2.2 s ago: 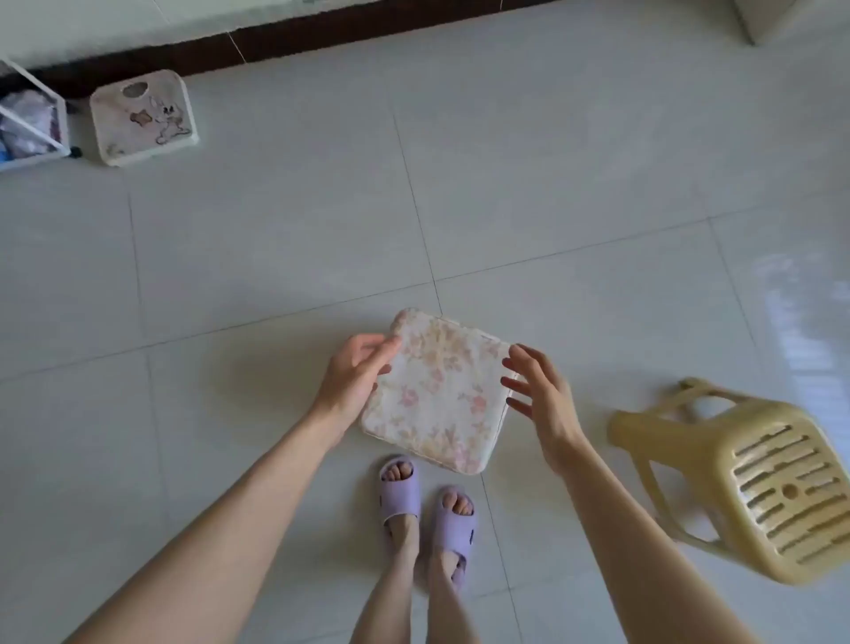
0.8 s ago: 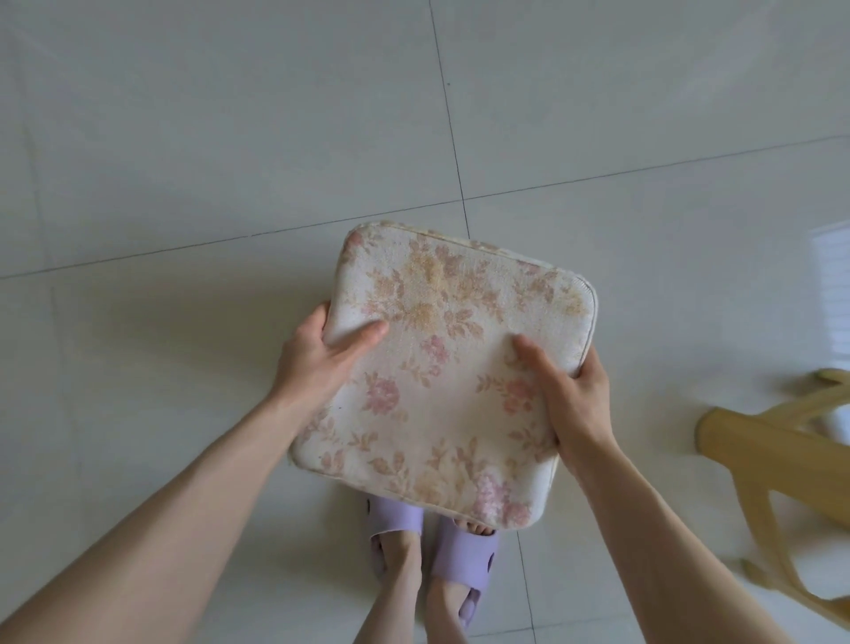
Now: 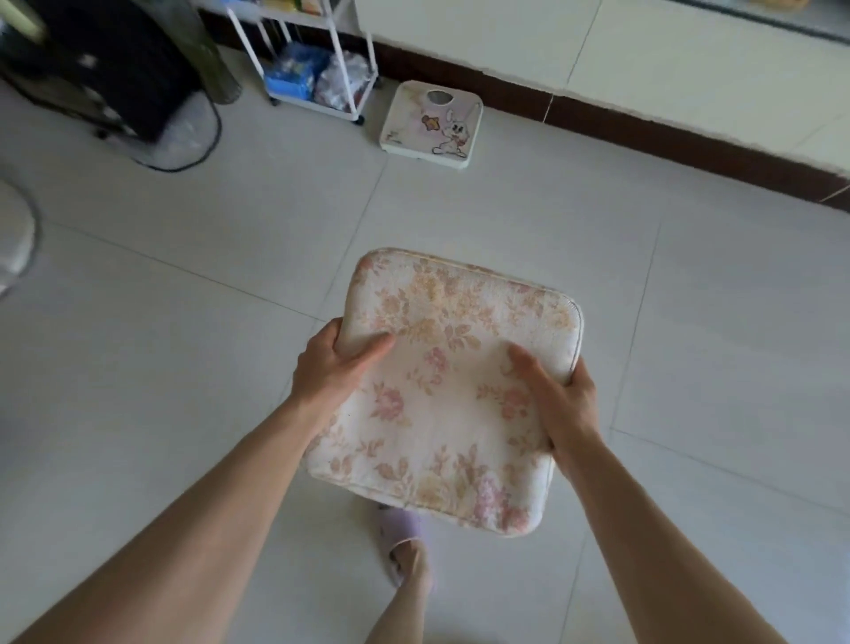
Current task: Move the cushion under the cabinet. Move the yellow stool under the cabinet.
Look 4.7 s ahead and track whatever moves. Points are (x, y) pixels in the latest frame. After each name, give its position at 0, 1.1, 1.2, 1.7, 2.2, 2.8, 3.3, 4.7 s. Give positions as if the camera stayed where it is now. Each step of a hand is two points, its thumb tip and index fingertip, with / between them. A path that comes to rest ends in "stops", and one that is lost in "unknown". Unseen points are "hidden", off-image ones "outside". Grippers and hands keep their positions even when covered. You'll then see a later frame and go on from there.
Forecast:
floral cushioned footstool: (448, 389) (335, 139) (341, 141) (363, 148) stops
left hand: (395, 335)/(373, 333) (296, 87)/(289, 107) (304, 90)/(298, 110) (334, 105)/(326, 118) (341, 111)/(332, 121) (334, 77)/(318, 78) (511, 108)/(495, 99) outside
right hand: (513, 349)/(538, 341) (366, 92)/(387, 105) (371, 96)/(392, 110) (392, 107)/(411, 122) (398, 117)/(416, 131) (405, 94)/(439, 122) (589, 142)/(606, 196) outside

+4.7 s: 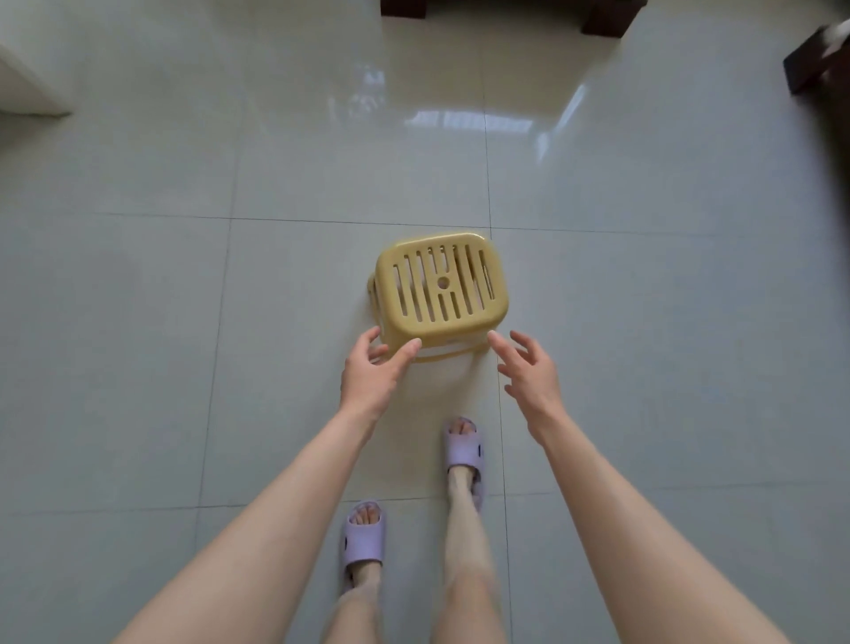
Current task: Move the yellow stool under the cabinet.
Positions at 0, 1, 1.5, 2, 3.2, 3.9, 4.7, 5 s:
yellow plastic stool: (441, 287) (434, 318) (438, 316) (372, 318) outside outside outside outside
left hand: (416, 337)/(379, 324) (425, 280)/(373, 284) (413, 282)/(368, 286) (313, 318)/(258, 342) outside outside outside outside
right hand: (489, 332)/(507, 329) (472, 264)/(497, 259) (469, 260)/(485, 257) (375, 250)/(392, 238) outside outside outside outside

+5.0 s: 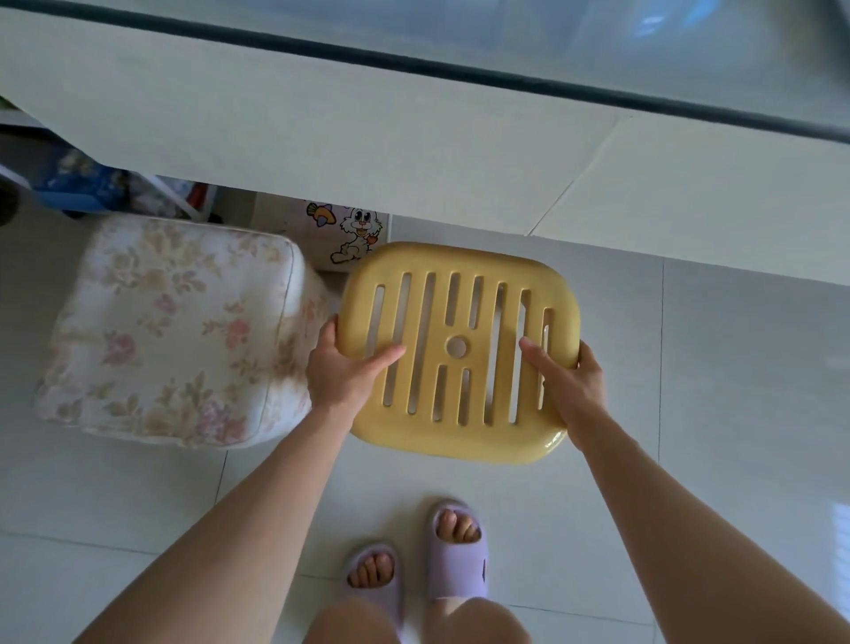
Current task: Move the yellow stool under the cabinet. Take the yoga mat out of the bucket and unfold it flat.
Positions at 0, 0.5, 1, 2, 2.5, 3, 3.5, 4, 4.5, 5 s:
right hand: (522, 337)/(549, 335) (516, 337)/(542, 334) (526, 357)/(584, 346) unknown

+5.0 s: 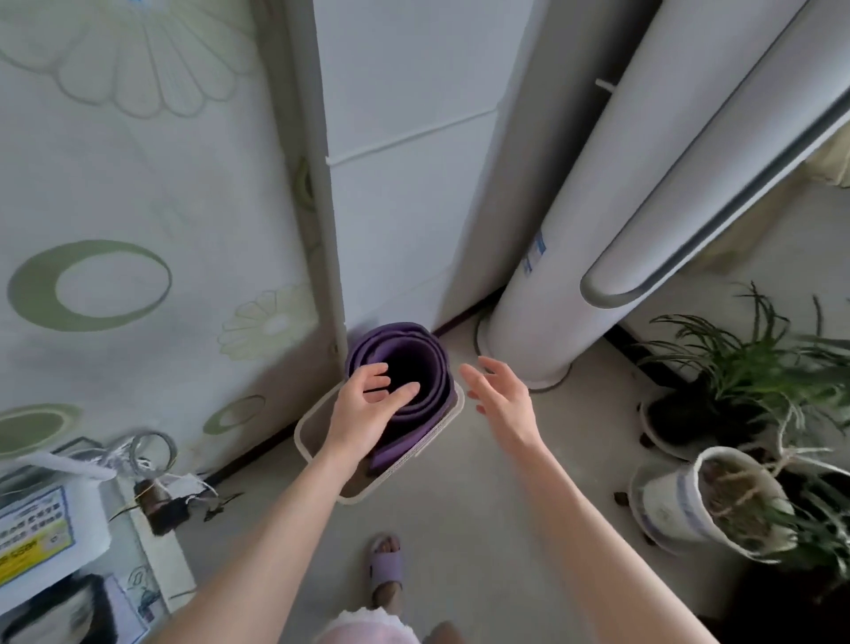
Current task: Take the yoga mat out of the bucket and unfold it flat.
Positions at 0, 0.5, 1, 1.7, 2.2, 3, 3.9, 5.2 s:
purple yoga mat: (401, 385) (401, 385) (401, 385) (394, 382) (387, 381) (395, 350) (441, 486) hidden
left hand: (415, 382)/(392, 362) (406, 340)/(379, 338) (418, 383)/(374, 420) (393, 386)/(359, 425) (383, 396)/(355, 412) (408, 384)/(368, 394) outside unknown
right hand: (461, 366)/(472, 357) (436, 313)/(442, 314) (441, 337)/(440, 319) (414, 343)/(410, 328) (414, 342)/(408, 333) (454, 304)/(444, 293) (610, 470)/(565, 436) unknown

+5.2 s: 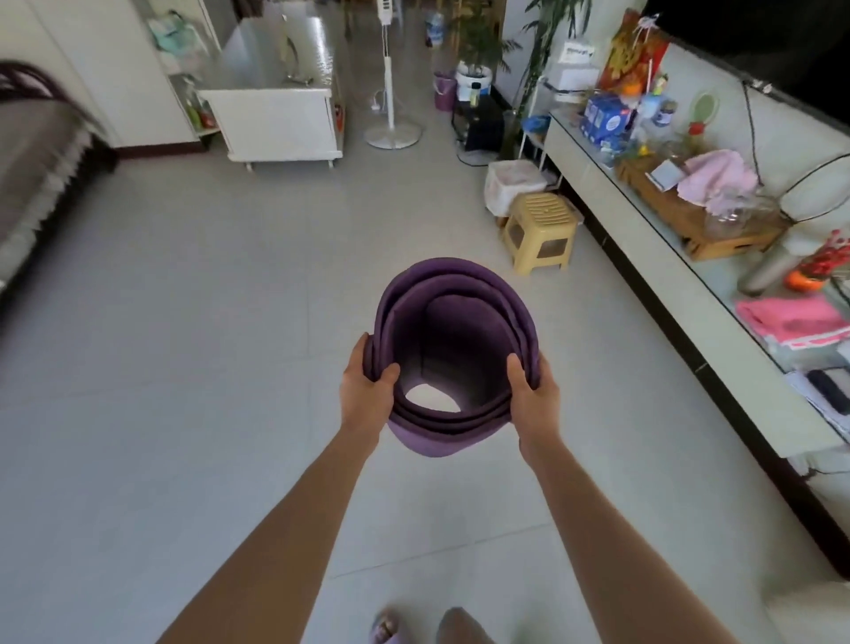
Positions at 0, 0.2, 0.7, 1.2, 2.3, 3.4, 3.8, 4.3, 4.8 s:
purple yoga mat: (454, 356) (366, 315) (296, 229) (285, 189) (277, 220) (254, 233) (248, 243) (259, 244) (277, 286)
left hand: (394, 364)/(371, 332) (311, 326)/(293, 300) (254, 230)/(246, 214) (256, 187)/(262, 174) (265, 210)/(278, 200) (266, 195)/(268, 227) (264, 215)/(263, 238) (258, 228)/(256, 244) (260, 277)/(263, 292)
right hand: (511, 354)/(516, 339) (415, 309)/(421, 300) (332, 230)/(348, 230) (302, 196)/(318, 199) (274, 231)/(287, 235) (275, 222)/(277, 262) (264, 225)/(267, 268) (260, 244)/(263, 269) (253, 291)/(268, 319)

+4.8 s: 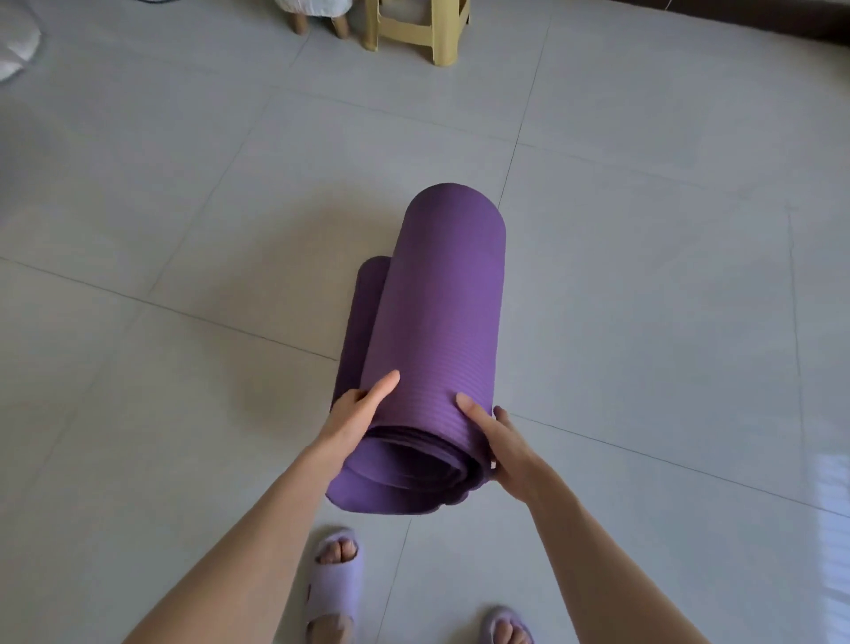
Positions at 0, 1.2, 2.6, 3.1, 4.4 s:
purple yoga mat: (428, 345) (441, 401) (422, 385) (415, 346) hidden
left hand: (400, 370)/(390, 395) (393, 382)/(356, 371) (357, 373)/(301, 366) (285, 313)/(216, 302) unknown
right hand: (455, 397)/(476, 407) (484, 398)/(508, 408) (480, 400)/(510, 413) (537, 356)/(581, 371) outside

